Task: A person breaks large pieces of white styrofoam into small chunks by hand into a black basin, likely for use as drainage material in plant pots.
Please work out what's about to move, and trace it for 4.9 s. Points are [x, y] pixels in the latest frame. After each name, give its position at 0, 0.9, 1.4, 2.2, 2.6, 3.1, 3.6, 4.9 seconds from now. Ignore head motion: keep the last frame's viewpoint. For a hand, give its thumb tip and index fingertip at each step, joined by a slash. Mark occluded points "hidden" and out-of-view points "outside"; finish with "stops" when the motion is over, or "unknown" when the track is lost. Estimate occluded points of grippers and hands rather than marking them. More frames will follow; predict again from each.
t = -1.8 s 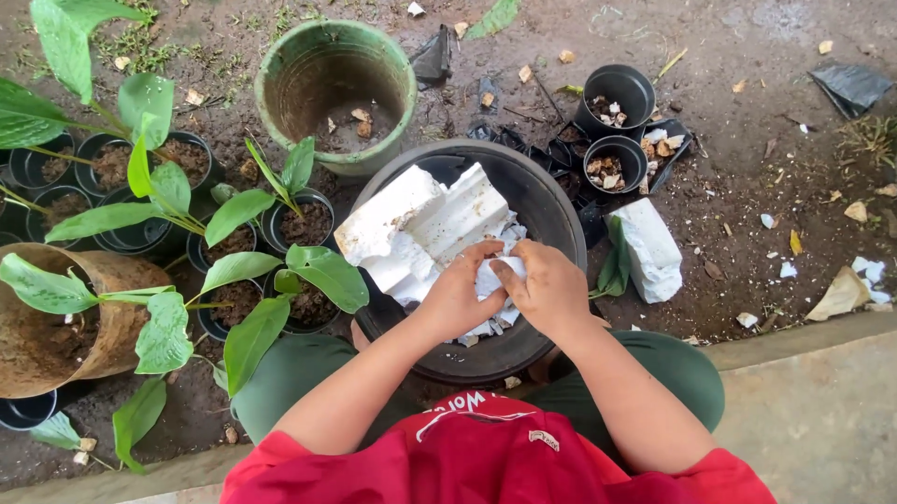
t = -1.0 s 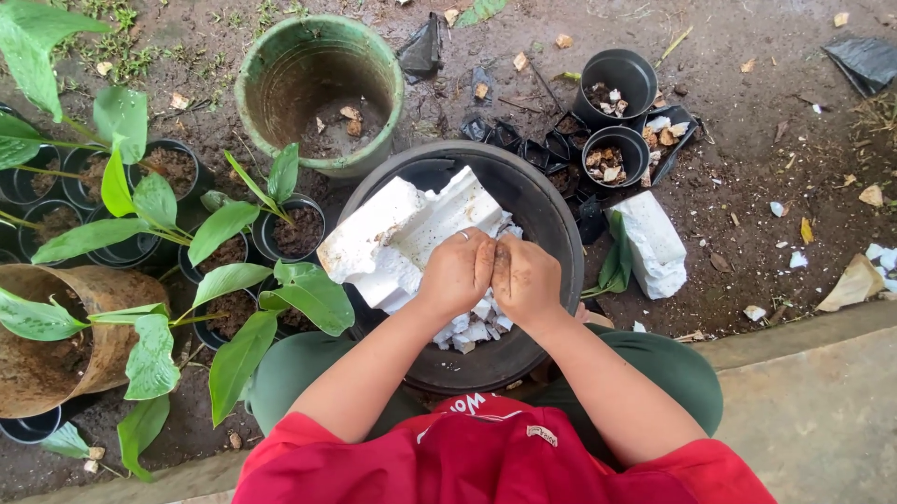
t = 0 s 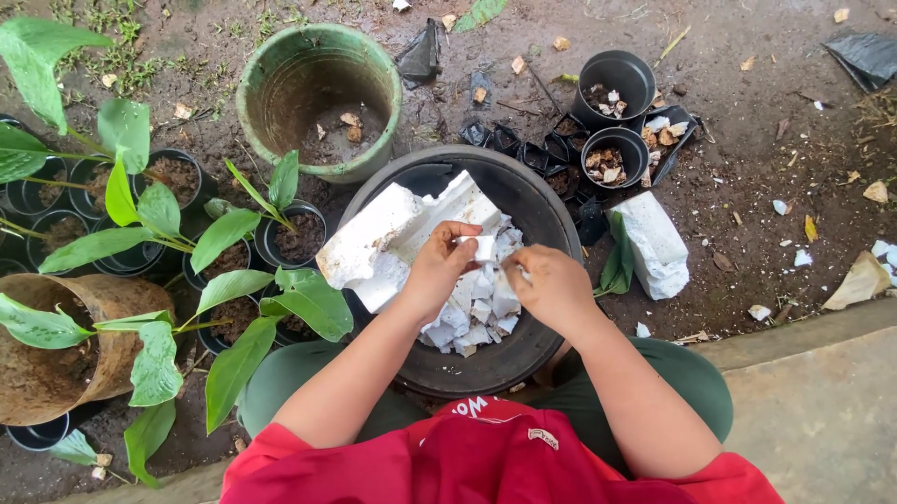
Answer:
small white styrofoam chunk: [479, 248] [491, 243] [494, 247] [494, 257] [492, 255] [494, 267] [497, 285] [504, 265]
left hand: [474, 243]/[474, 237] [495, 265]/[486, 241] [486, 262]/[478, 222] [482, 252]/[489, 258] [488, 257]/[486, 258] [492, 273]/[490, 273] [487, 277]/[494, 277] [477, 284]/[486, 267]
right hand: [503, 266]/[506, 269] [504, 249]/[508, 238] [494, 256]/[496, 236] [500, 252]/[501, 261] [502, 258]/[497, 265] [508, 267]/[498, 297] [499, 287]/[494, 275] [504, 275]/[499, 253]

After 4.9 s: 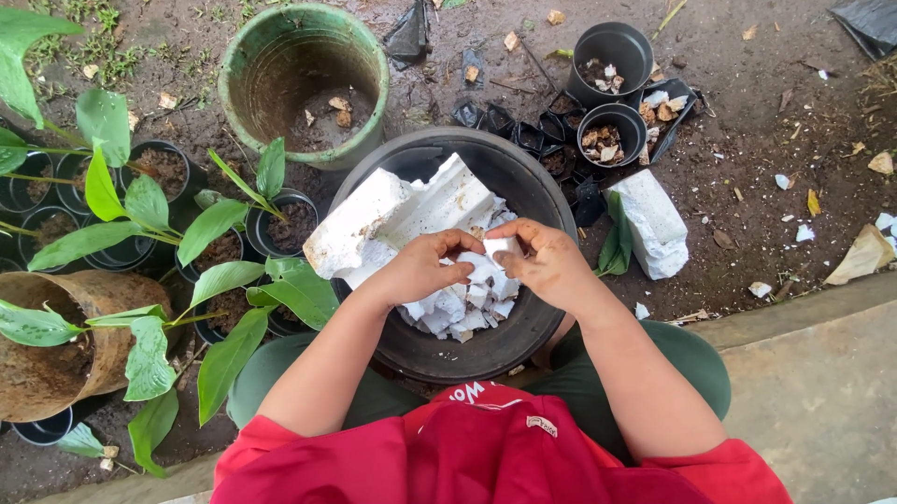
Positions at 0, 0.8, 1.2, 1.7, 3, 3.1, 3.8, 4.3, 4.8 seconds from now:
large molded white styrofoam piece: [397, 224] [397, 224] [410, 234] [404, 238] [388, 246] [390, 249] [413, 234] [428, 254] [426, 254]
left hand: [472, 268]/[481, 251] [481, 303]/[484, 278] [408, 224]/[382, 162] [390, 246]/[366, 179] [354, 218]/[304, 176] [344, 204]/[289, 162] [428, 280]/[400, 205] [448, 278]/[454, 211] [443, 289]/[439, 216]
right hand: [500, 258]/[493, 236] [507, 267]/[507, 238] [498, 270]/[499, 241] [501, 245]/[507, 211] [442, 308]/[421, 267] [440, 300]/[428, 259] [453, 271]/[465, 223] [453, 285]/[466, 233] [463, 281]/[473, 263]

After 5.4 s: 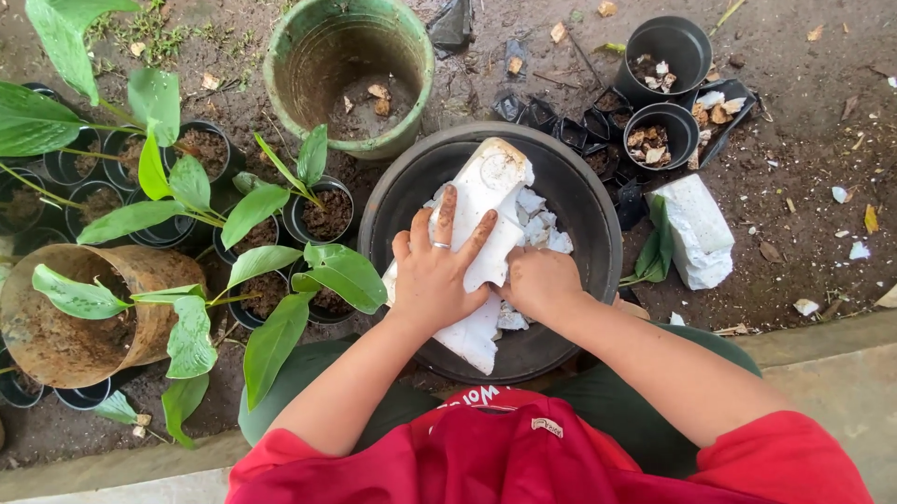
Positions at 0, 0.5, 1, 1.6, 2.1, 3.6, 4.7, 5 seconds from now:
large molded white styrofoam piece: [465, 252] [467, 248] [459, 260] [443, 236] [442, 225] [468, 236] [472, 236] [463, 241]
left hand: [484, 285]/[493, 215] [488, 280]/[501, 218] [471, 303]/[503, 257] [447, 263]/[434, 188] [454, 253]/[420, 182] [493, 275]/[512, 249] [501, 316]/[504, 294] [494, 319]/[495, 322]
right hand: [504, 283]/[518, 266] [502, 279]/[521, 263] [508, 304]/[520, 289] [538, 247]/[540, 232] [533, 262]/[535, 236] [495, 286]/[519, 255] [499, 295]/[514, 278] [487, 315]/[504, 295]

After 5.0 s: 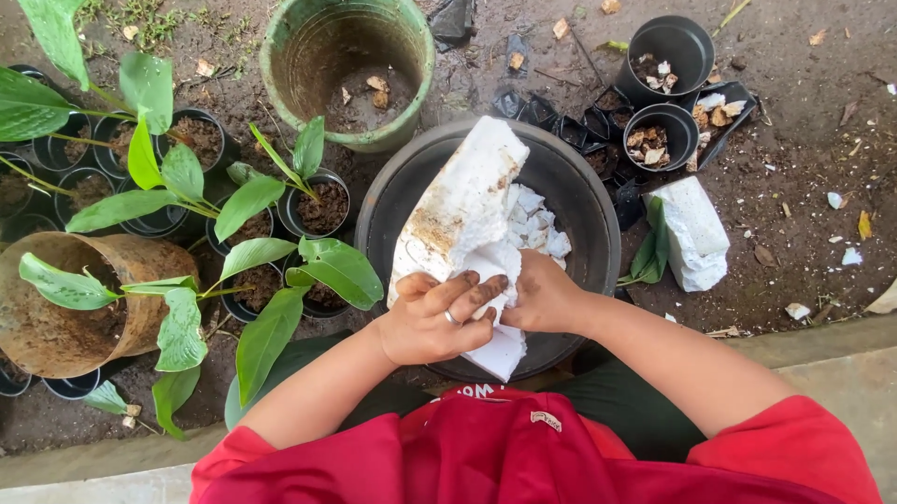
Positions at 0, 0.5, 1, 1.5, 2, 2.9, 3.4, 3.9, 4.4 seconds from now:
large molded white styrofoam piece: [460, 238] [461, 240] [460, 242] [456, 240] [439, 238] [475, 237] [486, 241] [500, 258] [482, 274]
left hand: [490, 317]/[491, 320] [486, 329]/[489, 334] [486, 338]/[480, 335] [485, 322]/[475, 308] [459, 283]/[444, 265] [442, 332]/[442, 321] [434, 296]/[411, 272] [464, 267]/[445, 223] [474, 308]/[483, 272]
right hand: [482, 313]/[500, 292] [486, 325]/[507, 301] [497, 310]/[503, 303] [498, 306]/[512, 286] [531, 263]/[525, 255] [560, 194]/[570, 160] [567, 212]/[581, 183] [564, 233]/[578, 202] [515, 277]/[520, 235]

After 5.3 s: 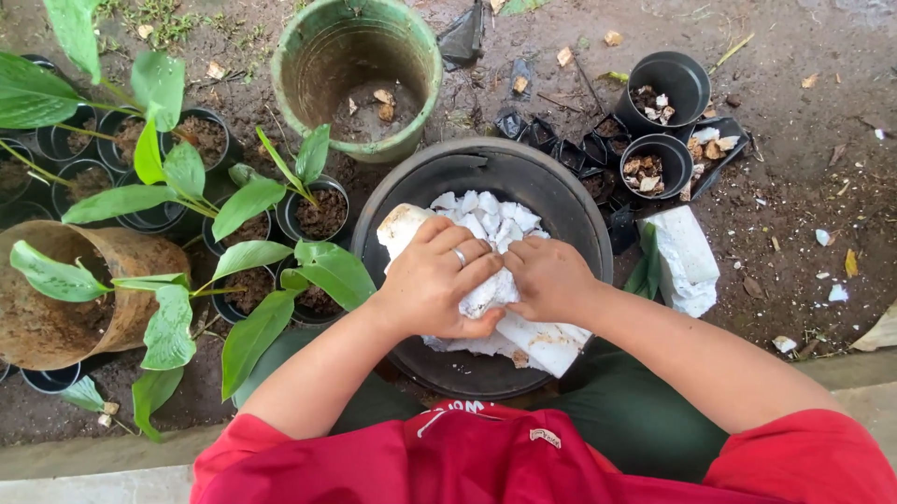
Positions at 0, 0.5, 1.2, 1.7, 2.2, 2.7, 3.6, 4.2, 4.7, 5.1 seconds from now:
large molded white styrofoam piece: [479, 291] [486, 298] [474, 257] [458, 229] stops
palm-sized white styrofoam chunk: hidden hidden [562, 226] [525, 271] [526, 258] [517, 265] [528, 267] [522, 279] [515, 272] [519, 265]
left hand: [504, 310]/[501, 266] [500, 327]/[509, 287] [474, 227]/[481, 181] [502, 262]/[513, 250] [507, 271]/[512, 246] [507, 257]/[511, 239] [517, 270]/[521, 253] [520, 288]/[522, 260] [517, 279]/[515, 259] [515, 272]/[509, 250]
right hand: [502, 307]/[515, 270] [516, 314]/[514, 286] [543, 238]/[559, 210] [533, 295]/[514, 289] [542, 273]/[559, 244] [539, 287]/[540, 274] [533, 283]/[548, 251] [525, 295]/[535, 269] [520, 292]/[533, 269] [527, 287]/[545, 268]

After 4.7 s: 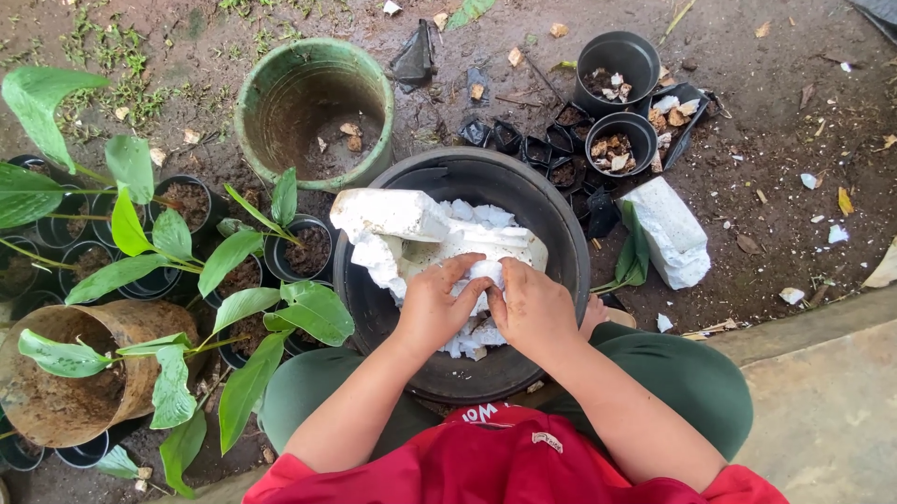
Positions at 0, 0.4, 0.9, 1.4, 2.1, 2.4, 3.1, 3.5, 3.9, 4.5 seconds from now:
palm-sized white styrofoam chunk: [485, 274] [487, 267] [469, 256] [483, 276] [504, 271] [490, 288] [492, 299] [490, 299] [488, 299] [487, 292]
left hand: [486, 281]/[481, 262] [483, 275]/[475, 254] [460, 256]/[465, 249] [500, 291]/[487, 261] [466, 268]/[486, 257] [470, 265]/[491, 282] [474, 284]/[477, 306] [476, 294]/[484, 310] [472, 279]/[483, 290] [472, 271]/[480, 271]
right hand: [494, 293]/[503, 268] [499, 286]/[513, 266] [503, 336]/[511, 316] [517, 301]/[526, 278] [504, 287]/[514, 274] [484, 296]/[493, 289] [493, 298]/[491, 294] [501, 296]/[486, 310] [499, 279]/[485, 296] [479, 305]/[491, 287]

